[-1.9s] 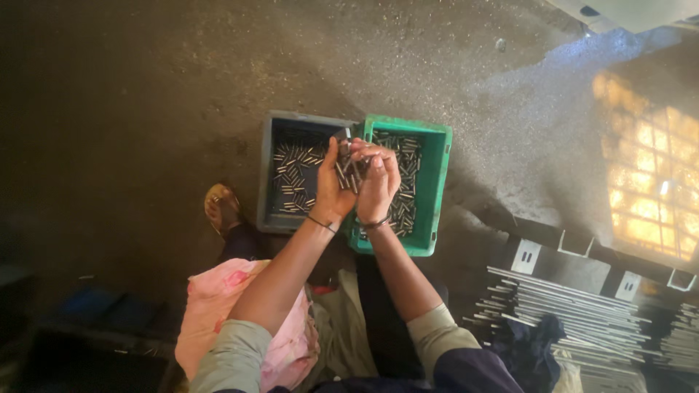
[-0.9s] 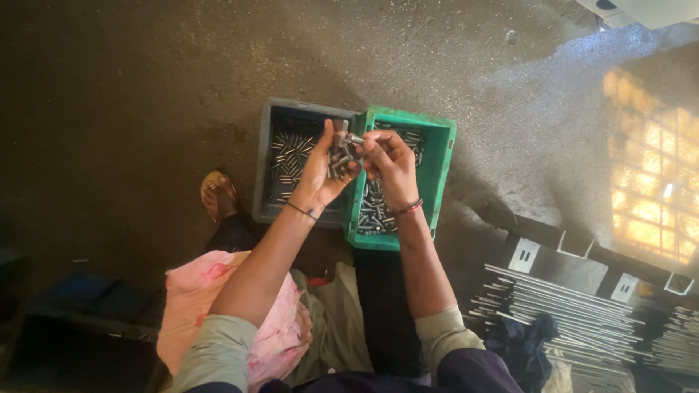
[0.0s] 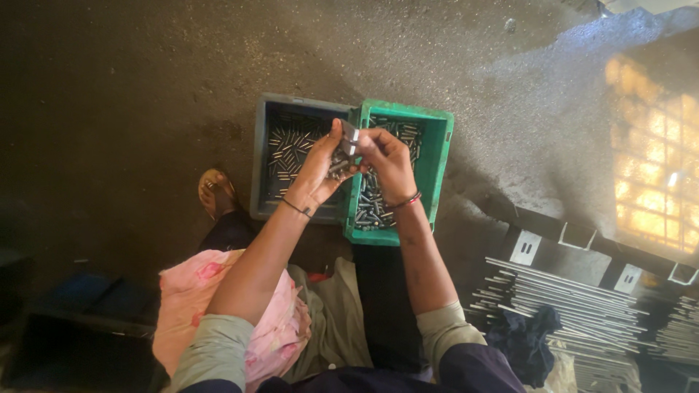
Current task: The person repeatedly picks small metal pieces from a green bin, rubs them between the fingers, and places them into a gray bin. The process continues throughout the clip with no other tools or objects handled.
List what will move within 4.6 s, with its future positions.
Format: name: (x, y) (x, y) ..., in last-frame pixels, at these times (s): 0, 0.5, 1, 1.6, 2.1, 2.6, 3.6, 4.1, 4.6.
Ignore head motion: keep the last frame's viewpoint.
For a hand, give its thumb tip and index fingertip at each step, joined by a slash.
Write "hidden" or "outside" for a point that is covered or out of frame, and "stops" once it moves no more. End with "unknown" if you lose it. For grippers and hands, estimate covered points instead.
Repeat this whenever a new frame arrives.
small slotted metal gauge block: (348, 138) (335, 129) (340, 134) (340, 136) (340, 135) (339, 133) (339, 133) (342, 136) (347, 139)
left hand: (333, 122)/(358, 138) (317, 118)/(339, 136) (323, 121)/(347, 139) (324, 121)/(344, 138) (325, 125)/(348, 138) (322, 122)/(344, 139) (322, 119)/(344, 134) (327, 119)/(357, 134) (326, 122)/(343, 136)
right hand: (364, 140)/(356, 137) (360, 139)/(356, 143) (360, 143)/(360, 136) (348, 152)/(355, 142) (370, 139)/(362, 132) (383, 132)/(365, 142) (355, 143)/(354, 132) (356, 140)/(351, 136) (332, 154)/(350, 144)

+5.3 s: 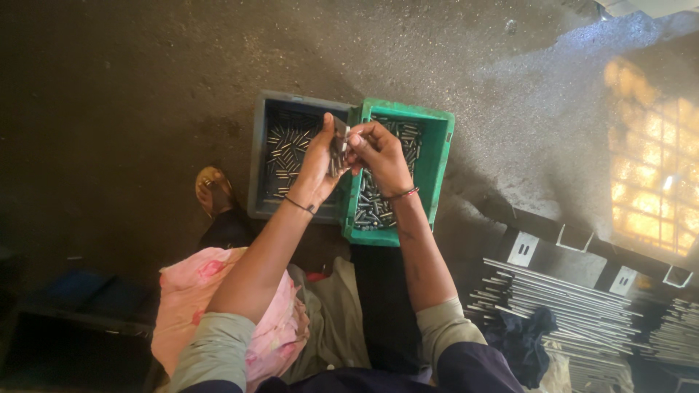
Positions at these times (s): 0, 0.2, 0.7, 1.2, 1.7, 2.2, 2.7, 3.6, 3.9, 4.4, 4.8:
small slotted metal gauge block: (341, 133) (341, 136) (326, 125) (338, 132) (338, 131) (307, 117) (326, 129) (338, 134) stops
handful of short metal pins: (335, 162) (335, 165) (327, 154) (332, 162) (331, 162) (314, 145) (326, 157) (330, 160) stops
left hand: (324, 117)/(347, 135) (325, 119)/(345, 137) (309, 114)/(326, 131) (322, 114)/(344, 132) (320, 115)/(343, 132) (284, 104)/(308, 118) (305, 115)/(338, 122) (320, 118)/(354, 121) stops
right hand: (355, 137)/(351, 135) (354, 137)/(351, 136) (335, 165)/(341, 146) (361, 143)/(356, 134) (359, 136)/(352, 132) (352, 139)/(339, 146) (337, 151)/(344, 141) (345, 148)/(348, 130) (347, 149)/(354, 135) (363, 134)/(350, 128) (353, 137)/(347, 132)

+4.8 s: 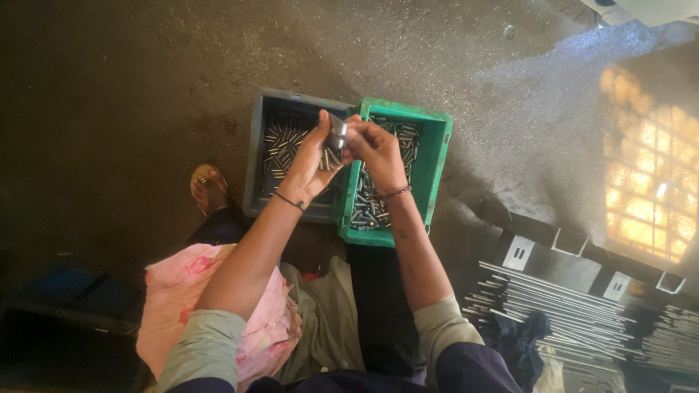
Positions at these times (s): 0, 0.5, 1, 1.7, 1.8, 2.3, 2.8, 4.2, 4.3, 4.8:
left hand: (321, 113)/(356, 119) (316, 113)/(354, 116) (313, 112)/(350, 116) (313, 110)/(351, 117) (311, 110)/(349, 116) (310, 111)/(347, 118) (316, 111)/(351, 118) (316, 117)/(353, 123) (316, 116)/(342, 128) (317, 114)/(354, 127)
right hand: (351, 134)/(345, 130) (343, 145)/(347, 136) (354, 131)/(347, 128) (366, 126)/(350, 137) (361, 128)/(347, 138) (357, 133)/(352, 127) (349, 136)/(346, 127) (355, 129)/(352, 129) (359, 127)/(346, 126) (347, 137)/(344, 131)

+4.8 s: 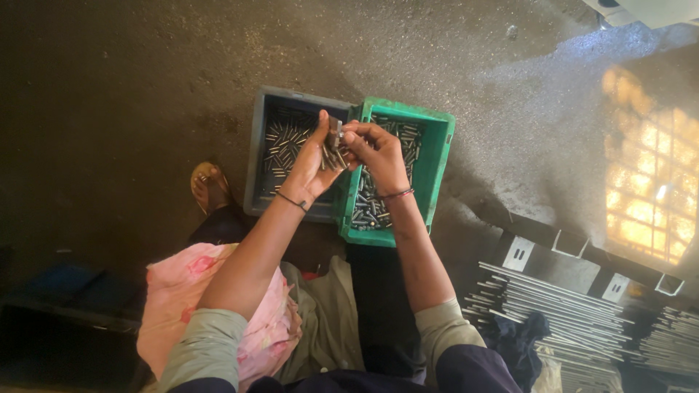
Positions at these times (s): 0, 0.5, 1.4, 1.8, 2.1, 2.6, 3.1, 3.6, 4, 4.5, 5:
left hand: (320, 113)/(356, 126) (321, 112)/(357, 126) (313, 109)/(349, 120) (310, 110)/(347, 117) (321, 107)/(363, 116) (318, 111)/(354, 120) (329, 113)/(364, 124) (310, 108)/(354, 110) (308, 113)/(337, 118) (320, 114)/(356, 119) (325, 115)/(362, 122)
right hand: (349, 137)/(346, 130) (361, 130)/(348, 132) (349, 139)/(343, 130) (366, 132)/(351, 137) (344, 143)/(349, 131) (350, 138)/(346, 130) (344, 141)/(346, 134) (345, 136)/(349, 134) stops

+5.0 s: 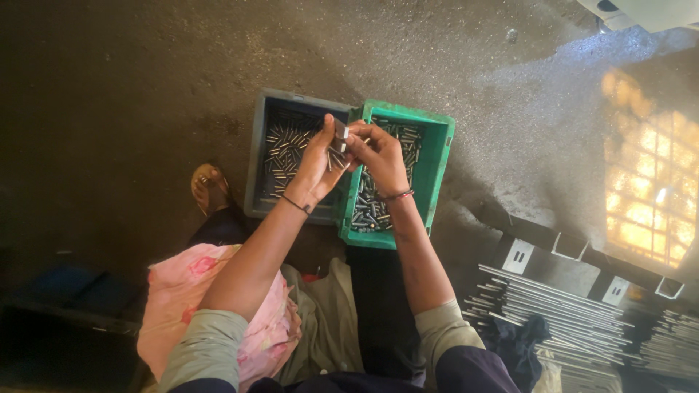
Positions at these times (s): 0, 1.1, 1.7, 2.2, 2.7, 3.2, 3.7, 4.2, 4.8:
small slotted metal gauge block: (340, 135) (339, 132) (333, 129) (342, 136) (321, 124) (333, 132) (333, 129) (324, 126) (331, 128)
handful of short metal pins: (336, 159) (337, 156) (332, 152) (335, 158) (326, 146) (328, 154) (329, 151) (324, 142) (327, 141)
left hand: (326, 117)/(362, 124) (324, 112)/(366, 117) (318, 111)/(359, 115) (326, 115)/(364, 125) (305, 110)/(338, 120) (318, 111)/(354, 124) (316, 111)/(353, 121) (307, 110)/(341, 118) (314, 112)/(345, 122)
right hand: (350, 138)/(347, 135) (375, 126)/(360, 138) (353, 142)/(355, 138) (357, 135)/(349, 134) (339, 150)/(342, 140) (347, 142)/(344, 136) (368, 126)/(355, 140) (340, 148)/(337, 143) (355, 142)/(349, 139)

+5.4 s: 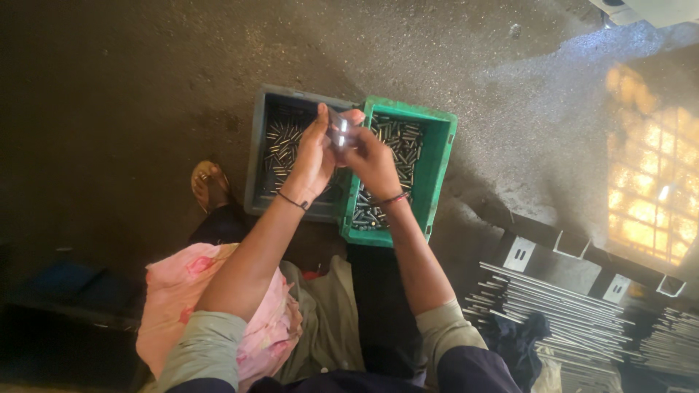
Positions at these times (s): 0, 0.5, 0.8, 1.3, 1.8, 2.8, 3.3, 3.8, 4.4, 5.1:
small slotted metal gauge block: (339, 130) (344, 131) (310, 113) (312, 127) (311, 143) (335, 167) (335, 155) (346, 152) (341, 152) (342, 157)
handful of short metal pins: hidden hidden hidden hidden hidden (378, 170) (419, 177) (356, 191) (339, 189) (333, 182)
left hand: (317, 111)/(351, 118) (325, 111)/(356, 121) (289, 102)/(315, 106) (293, 112)/(312, 129) (292, 129)/(310, 146) (319, 152)/(335, 167) (319, 143)/(335, 159) (331, 155)/(356, 158) (328, 155)/(344, 157) (329, 141)/(348, 156)
right hand: (345, 147)/(343, 130) (355, 136)/(352, 127) (344, 163)/(341, 148) (368, 144)/(396, 121) (364, 175)/(379, 154) (367, 180)/(378, 162) (447, 162)/(426, 164) (391, 193)/(371, 191) (365, 164)/(348, 163) (357, 164)/(355, 155)

